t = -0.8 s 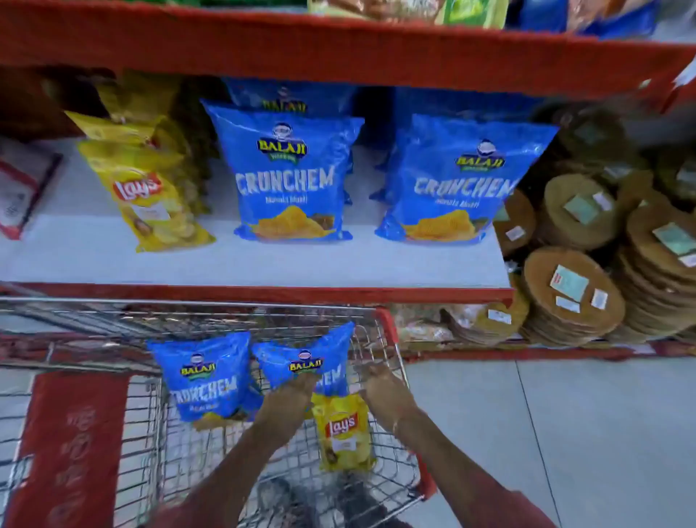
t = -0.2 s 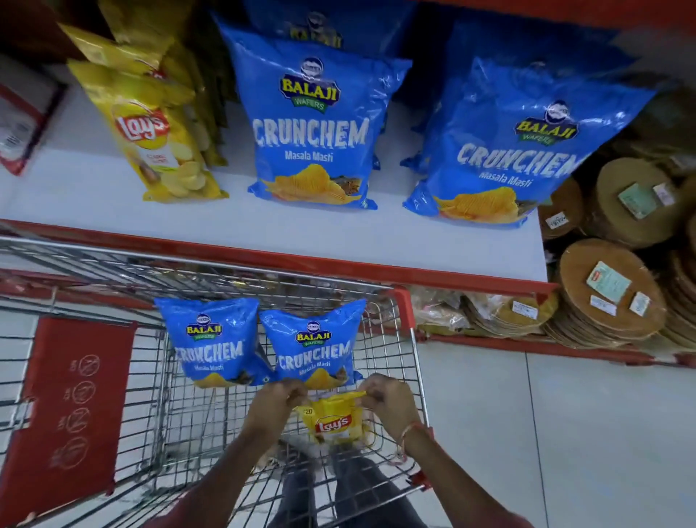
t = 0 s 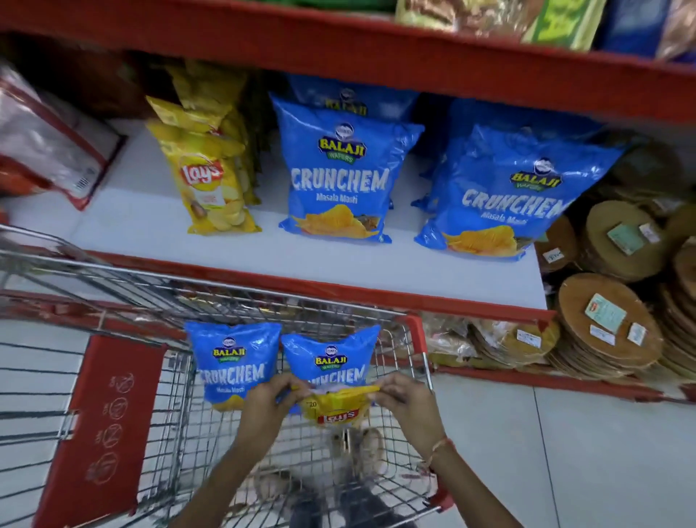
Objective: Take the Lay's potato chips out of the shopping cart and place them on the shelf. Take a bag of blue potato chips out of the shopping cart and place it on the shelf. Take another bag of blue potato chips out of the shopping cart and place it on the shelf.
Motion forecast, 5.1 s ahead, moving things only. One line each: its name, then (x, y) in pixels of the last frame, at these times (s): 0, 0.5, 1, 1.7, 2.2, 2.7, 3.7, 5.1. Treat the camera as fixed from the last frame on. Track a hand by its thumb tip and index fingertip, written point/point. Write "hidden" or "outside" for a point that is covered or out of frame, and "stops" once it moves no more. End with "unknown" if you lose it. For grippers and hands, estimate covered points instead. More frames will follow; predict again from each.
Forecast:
yellow Lay's chips bag: (338, 406) (234, 244) (224, 216) (229, 213) stops
blue Balaji Crunchem chips bag: (231, 365) (231, 365) (231, 365) (226, 362) (215, 367) (244, 280) (356, 215) (356, 215)
blue Balaji Crunchem chips bag: (331, 365) (331, 365) (331, 365) (331, 365) (331, 365) (331, 365) (322, 369) (470, 285)
left hand: (300, 390)/(302, 397) (178, 200)/(177, 203) (165, 200)/(157, 181) (181, 343)/(186, 334) (170, 343)/(168, 338) (157, 218)/(145, 216) (275, 322)/(270, 316) (392, 227)/(386, 217)
right hand: (371, 400)/(375, 396) (280, 214)/(288, 207) (257, 201)/(266, 186) (263, 329)/(271, 318) (262, 348)/(252, 352) (350, 234)/(345, 236) (370, 331)/(372, 330) (619, 240)/(611, 235)

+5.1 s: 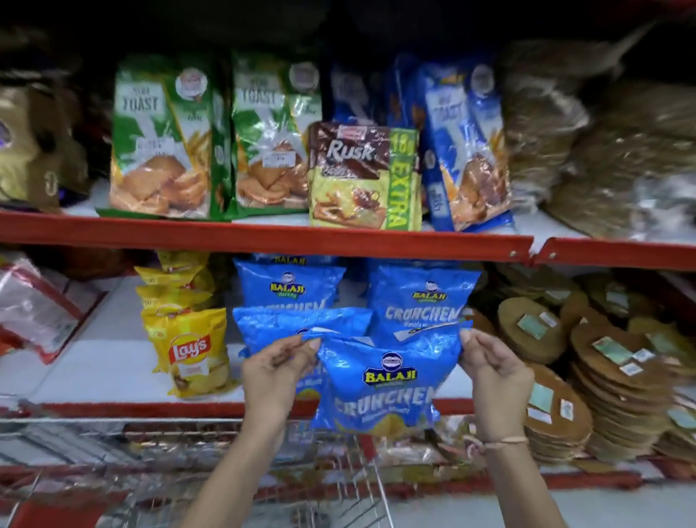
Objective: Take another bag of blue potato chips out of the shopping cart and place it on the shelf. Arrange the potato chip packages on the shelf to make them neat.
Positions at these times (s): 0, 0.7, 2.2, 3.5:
blue Balaji Crunchem chips bag: (291, 330) (291, 330) (275, 357) (273, 356)
blue Balaji Crunchem chips bag: (386, 383) (440, 353) (419, 352) (447, 360)
left hand: (316, 346)/(310, 340) (365, 331)/(362, 321) (219, 314)/(230, 284) (389, 314)/(376, 289)
right hand: (465, 336)/(462, 333) (472, 309)/(487, 295) (292, 314)/(312, 270) (452, 328)/(458, 300)

